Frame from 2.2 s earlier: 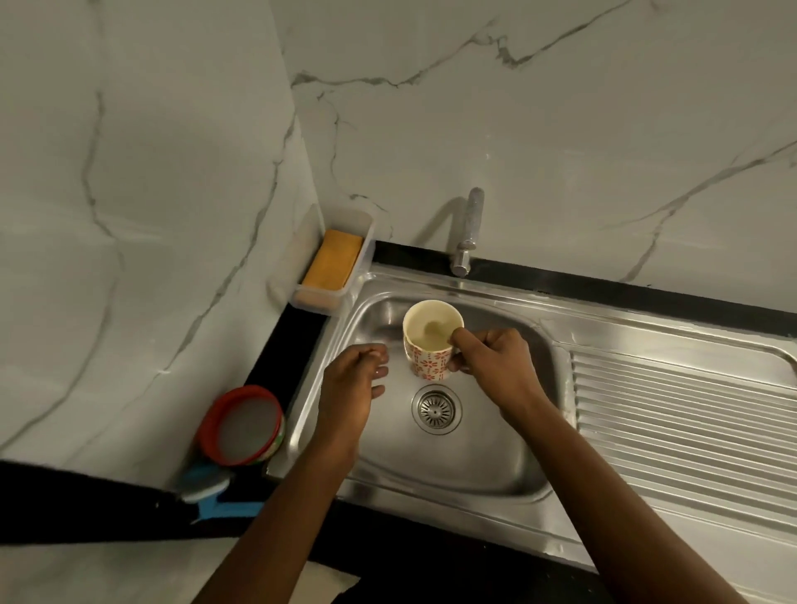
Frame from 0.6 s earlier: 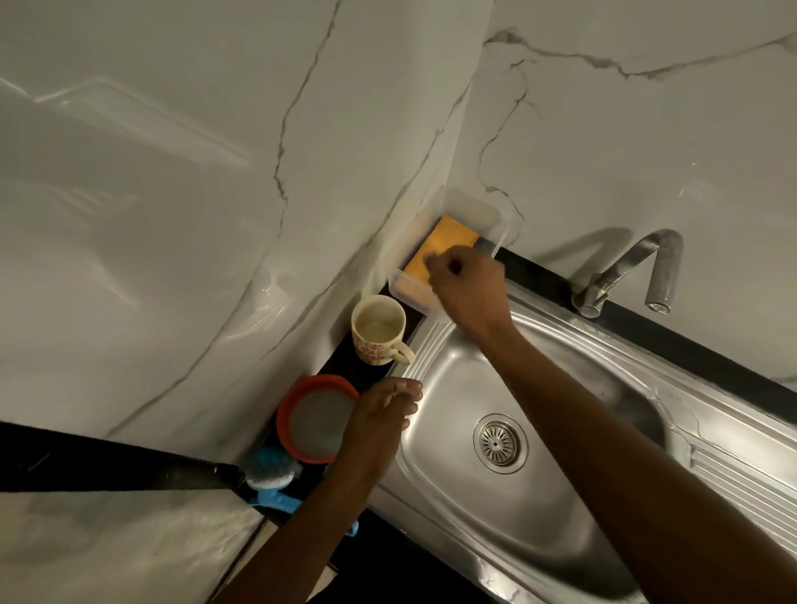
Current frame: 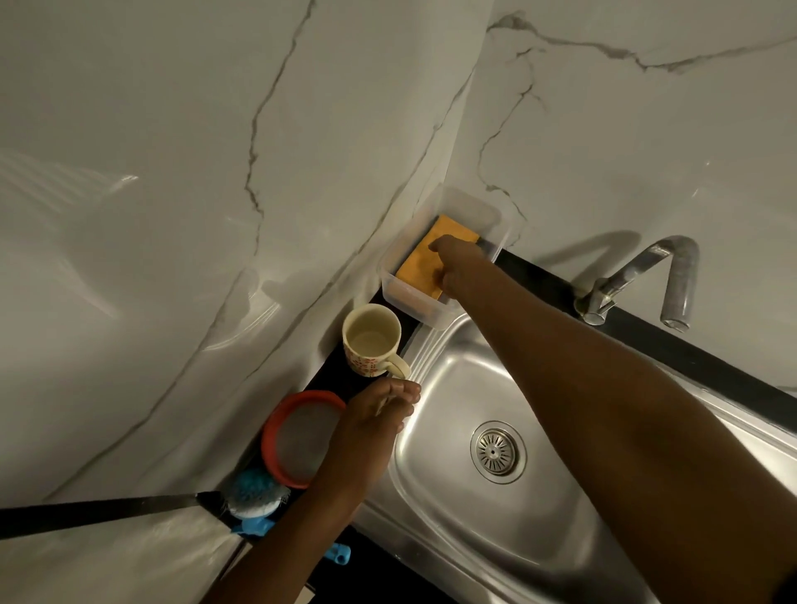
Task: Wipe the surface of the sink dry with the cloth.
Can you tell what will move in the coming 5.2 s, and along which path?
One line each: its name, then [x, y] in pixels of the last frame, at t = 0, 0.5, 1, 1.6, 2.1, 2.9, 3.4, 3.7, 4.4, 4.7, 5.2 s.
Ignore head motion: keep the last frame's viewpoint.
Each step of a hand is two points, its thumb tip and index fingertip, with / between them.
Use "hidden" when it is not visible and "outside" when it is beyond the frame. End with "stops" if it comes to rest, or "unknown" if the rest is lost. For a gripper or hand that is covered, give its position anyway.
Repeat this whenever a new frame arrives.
orange cloth: [435, 257] [452, 234] [521, 349] [507, 409] [567, 271] [467, 302] [532, 314] [644, 371] [608, 354] [669, 389] [747, 432]
clear plastic container: [438, 252] [438, 252] [438, 252] [438, 252] [445, 252] [439, 244] [433, 246] [427, 243] [400, 231] stops
left hand: [413, 399]/[419, 396] [442, 395]/[445, 386] [502, 316]/[505, 321] [545, 386]/[556, 401] [470, 314]/[456, 298] [469, 295]/[459, 300] [466, 305]/[454, 312] [466, 313]/[466, 281] [560, 400]/[557, 379] [618, 450]/[613, 429] [672, 506]/[675, 486]
right hand: [426, 244]/[446, 249] [456, 193]/[479, 192] [550, 323]/[580, 299] [498, 446]/[528, 375] [545, 297]/[583, 268] [445, 344]/[451, 311] [532, 356]/[539, 311] [620, 412]/[647, 367] [607, 356]/[625, 327] [676, 385]/[702, 364] [757, 429]/[784, 408]

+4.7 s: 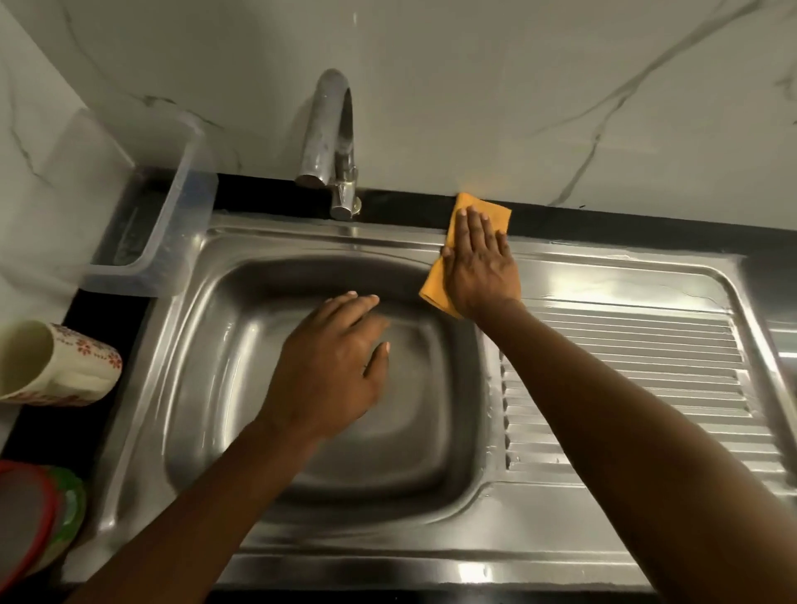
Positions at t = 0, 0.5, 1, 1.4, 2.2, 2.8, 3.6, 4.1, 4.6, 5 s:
orange cloth: [466, 250] [548, 260] [627, 267] [686, 274] [743, 323] [790, 446] outside [756, 554] [522, 546] [415, 529]
left hand: [379, 345]/[378, 323] [456, 371]/[455, 349] [540, 377]/[534, 352] [592, 385]/[584, 360] [634, 420]/[621, 394] [668, 528]/[664, 500] outside/[604, 594] outside/[564, 581] outside/[511, 589] [461, 602]/[467, 551]
right hand: [450, 246]/[469, 212] [531, 253]/[550, 222] [616, 259]/[631, 231] [675, 267]/[696, 242] [734, 315]/[762, 297] [787, 442]/outside outside [728, 567]/[757, 522] [491, 575]/[519, 506] [422, 544]/[423, 510]

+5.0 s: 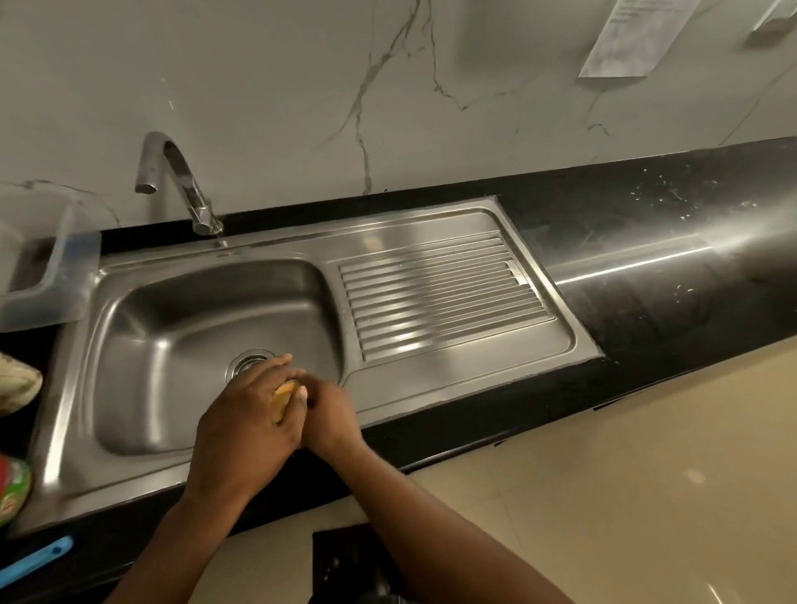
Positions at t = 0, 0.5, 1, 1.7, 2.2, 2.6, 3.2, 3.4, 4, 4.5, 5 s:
orange cloth: [285, 395] [483, 297] [511, 302] [500, 302] [485, 256] [462, 254] [340, 277] [316, 294] [481, 234] [343, 252] [418, 265]
left hand: [300, 397]/[300, 371] [393, 348]/[395, 333] [432, 330]/[431, 318] [419, 318]/[418, 306] [413, 307]/[412, 296] [382, 315]/[381, 304] [342, 323]/[341, 316] [338, 323]/[336, 314] [375, 321]/[374, 308] [348, 325]/[348, 320] [357, 320]/[356, 316]
right hand: [290, 400]/[290, 384] [503, 283]/[485, 290] [512, 293]/[527, 291] [511, 312]/[500, 288] [473, 251]/[479, 227] [443, 248]/[465, 231] [333, 286]/[333, 262] [322, 288]/[316, 286] [475, 236]/[478, 224] [335, 262]/[333, 245] [430, 248]/[421, 249]

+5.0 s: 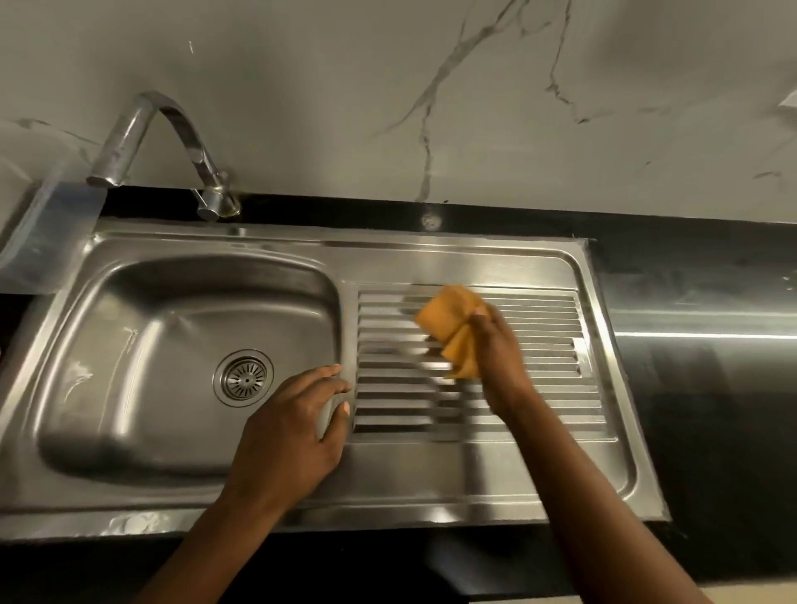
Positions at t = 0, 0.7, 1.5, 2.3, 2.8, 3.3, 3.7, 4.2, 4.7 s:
orange cloth: [453, 326] [551, 360] [397, 317] [579, 378] [404, 379] [324, 389] [571, 385] [441, 368] [328, 347]
left hand: [344, 408]/[350, 392] [396, 417]/[403, 399] [338, 418]/[347, 400] [380, 441]/[390, 420] [341, 446]/[353, 429] [307, 432]/[319, 408] [339, 443]/[350, 421] [322, 444]/[332, 424] [275, 449]/[288, 427]
right hand: [476, 311]/[464, 305] [538, 346]/[571, 313] [372, 330]/[399, 298] [566, 396]/[585, 363] [386, 408]/[408, 367] [342, 400]/[334, 395] [578, 396]/[595, 373] [425, 392]/[450, 361] [348, 331]/[343, 325]

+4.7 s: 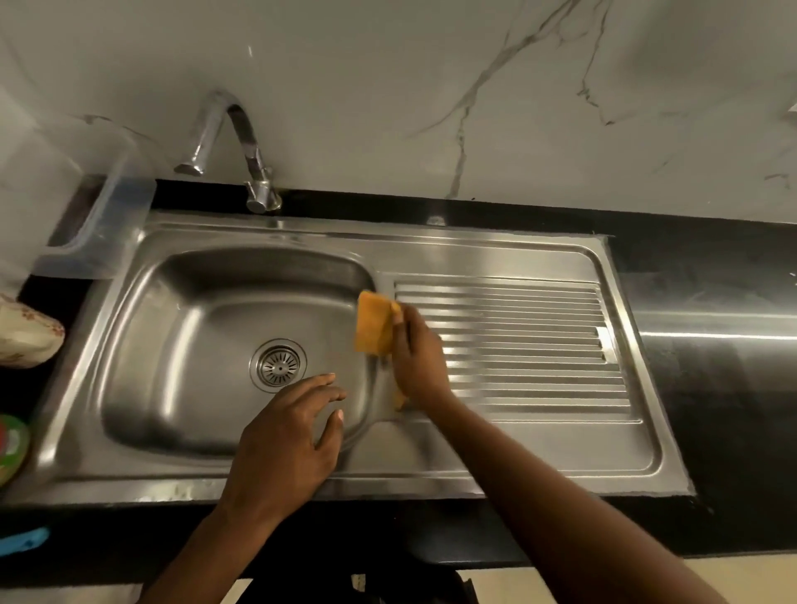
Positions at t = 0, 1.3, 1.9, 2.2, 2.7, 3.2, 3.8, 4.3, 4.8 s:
orange cloth: [377, 329] [348, 456] [282, 494] [195, 503] [84, 444] [79, 409] [238, 449] [156, 262] [101, 356]
left hand: [338, 418]/[345, 399] [244, 443]/[256, 423] [223, 485]/[227, 457] [155, 482]/[161, 453] [33, 486]/[30, 458] [19, 476]/[30, 444] [57, 433]/[75, 409] [63, 424]/[83, 401] [70, 396]/[95, 371]
right hand: [398, 313]/[390, 309] [335, 461]/[325, 435] [285, 493]/[259, 450] [186, 496]/[175, 464] [92, 447]/[59, 422] [86, 465]/[50, 441] [252, 432]/[219, 444] [147, 286]/[158, 244] [128, 390]/[108, 351]

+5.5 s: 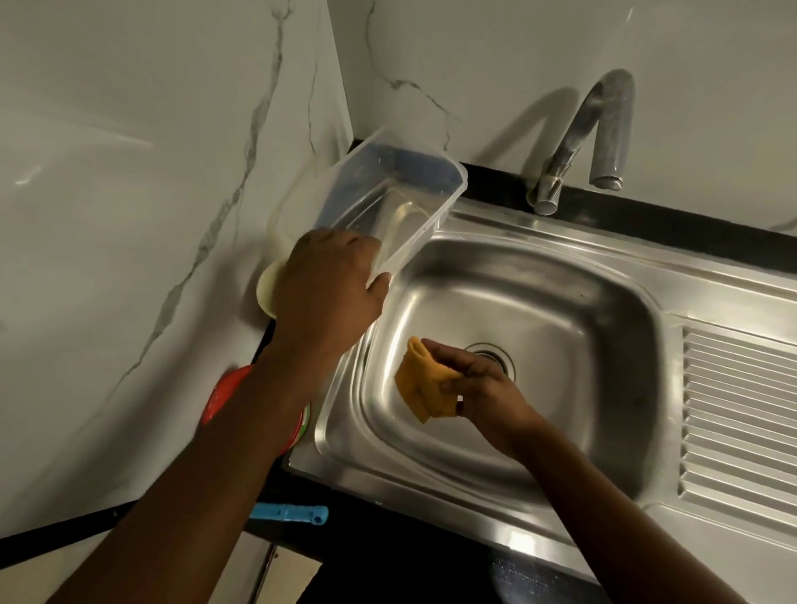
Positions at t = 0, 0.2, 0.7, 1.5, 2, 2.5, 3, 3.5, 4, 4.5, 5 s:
orange cloth: [426, 380] [432, 371] [450, 358] [440, 303] [390, 308] [384, 339] [402, 319] [461, 389] [538, 480] [571, 466] [604, 453]
clear plastic container: [371, 209] [371, 203] [362, 199] [358, 188] [355, 196] stops
left hand: [386, 272]/[366, 249] [389, 252]/[366, 265] [389, 239]/[363, 260] [405, 236]/[377, 211] [386, 346]/[379, 344] [393, 377]/[386, 376] [385, 388]/[382, 385] [393, 391]/[391, 389] [418, 399]/[415, 398] [439, 411]/[435, 408] [459, 411]/[453, 407]
right hand: [446, 388]/[423, 347] [446, 373]/[438, 335] [458, 352]/[463, 327] [446, 290]/[456, 275] [374, 314]/[391, 292] [380, 336]/[373, 332] [393, 319]/[401, 303] [397, 432]/[381, 437] [529, 477]/[557, 500] [416, 450]/[419, 462] [605, 491]/[623, 476]

